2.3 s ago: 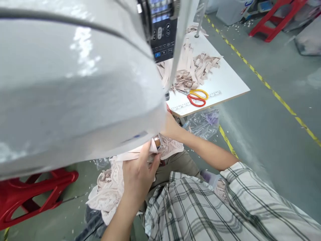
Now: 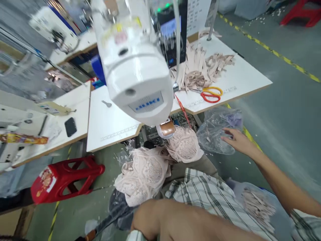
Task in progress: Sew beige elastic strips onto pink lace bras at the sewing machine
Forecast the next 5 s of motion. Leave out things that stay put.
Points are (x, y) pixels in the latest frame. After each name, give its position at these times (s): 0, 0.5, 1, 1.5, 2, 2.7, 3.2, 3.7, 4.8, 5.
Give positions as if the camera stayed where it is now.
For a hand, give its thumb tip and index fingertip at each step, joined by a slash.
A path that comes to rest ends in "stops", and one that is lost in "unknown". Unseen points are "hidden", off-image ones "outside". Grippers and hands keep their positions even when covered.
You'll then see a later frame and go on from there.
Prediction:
black thread snips on red cord: hidden hidden hidden hidden hidden hidden hidden (263, 130) (190, 134) (190, 132)

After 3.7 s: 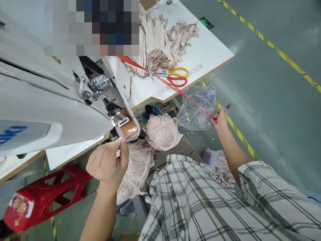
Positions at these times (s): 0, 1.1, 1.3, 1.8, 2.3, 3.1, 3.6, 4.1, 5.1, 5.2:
black thread snips on red cord: (225, 110) (145, 138) (146, 135) (144, 129) (124, 126) (137, 140) (169, 114) hidden hidden hidden
left hand: (123, 140)/(124, 140) (106, 134)/(110, 142) (107, 131)/(109, 141) (109, 129)/(111, 142) (110, 130)/(113, 133) (125, 136)/(127, 140) (115, 131)/(123, 140) (116, 127)/(121, 139) (117, 126)/(122, 135) (117, 126)/(122, 136)
right hand: (221, 103)/(218, 110) (142, 133)/(139, 141) (140, 136)/(141, 141) (134, 135)/(138, 135) (116, 125)/(116, 126) (139, 133)/(142, 145) (165, 118)/(167, 115) (176, 123)/(176, 119) (168, 126)/(167, 123) (163, 125)/(161, 122)

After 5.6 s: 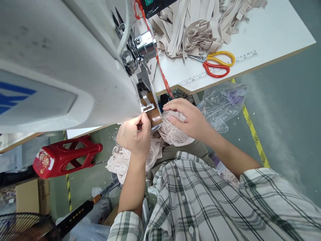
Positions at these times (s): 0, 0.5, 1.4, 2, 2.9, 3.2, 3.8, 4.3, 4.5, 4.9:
pink lace bra: (174, 131) (174, 131) (174, 131) (174, 131) (189, 128) (211, 134) (177, 148) (155, 147) (154, 143) (162, 137)
left hand: (141, 112)/(145, 121) (142, 111)/(145, 123) (143, 109)/(145, 118) (146, 123)/(146, 116) (190, 162)/(187, 162) (237, 167)/(231, 160) (157, 179)/(156, 179) (143, 165)/(149, 170) (143, 162)/(149, 170) (148, 155)/(148, 165)
right hand: (168, 116)/(162, 111) (155, 115)/(146, 107) (153, 107)/(142, 110) (148, 102)/(150, 111) (213, 119)/(211, 116) (255, 120)/(246, 124) (159, 162)/(152, 158) (147, 165)/(145, 156) (148, 161)/(147, 154) (153, 156)/(152, 157)

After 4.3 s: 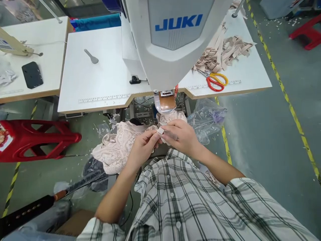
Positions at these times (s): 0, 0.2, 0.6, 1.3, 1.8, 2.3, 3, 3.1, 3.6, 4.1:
pink lace bra: (171, 122) (169, 121) (174, 119) (167, 121) (169, 121) (167, 122) (165, 122) (164, 122) (170, 123) (178, 120)
red and yellow scissors: (213, 79) (213, 79) (213, 79) (214, 110) (180, 138) (181, 139) (175, 135) (179, 133) (230, 67) (230, 67)
left hand: (160, 133)/(162, 140) (158, 132)/(160, 142) (163, 128)/(160, 138) (156, 121)/(155, 129) (157, 125)/(159, 133) (154, 123)/(153, 130) (153, 123)/(152, 132) (152, 123)/(151, 131) (161, 121)/(160, 135) (171, 131)/(175, 126)
right hand: (162, 135)/(160, 129) (161, 134)/(160, 129) (164, 132)/(162, 134) (211, 113)/(210, 106) (179, 140)/(175, 132) (181, 145)/(175, 133) (174, 137)/(169, 131) (179, 135)/(173, 130) (181, 119)/(178, 114) (189, 106)/(191, 113)

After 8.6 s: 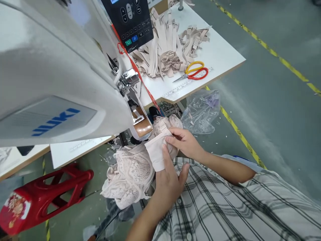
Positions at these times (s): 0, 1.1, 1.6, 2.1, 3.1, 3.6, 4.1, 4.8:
pink lace bra: (164, 139) (166, 136) (166, 136) (177, 147) (165, 130) stops
pink lace bra: hidden hidden hidden (184, 54) (184, 54) (184, 54) (195, 14) (197, 28)
left hand: (186, 163)/(165, 147) (160, 163)/(163, 172) (158, 163)/(158, 165) (152, 149)/(150, 143) (113, 206)/(114, 217) (121, 212)/(122, 213) unknown
right hand: (164, 137)/(166, 142) (169, 162)/(171, 163) (163, 159)/(166, 160) (203, 154)/(184, 149) (158, 154)/(153, 138) (126, 174)/(126, 167) (174, 53)/(186, 23) (192, 5)/(194, 13)

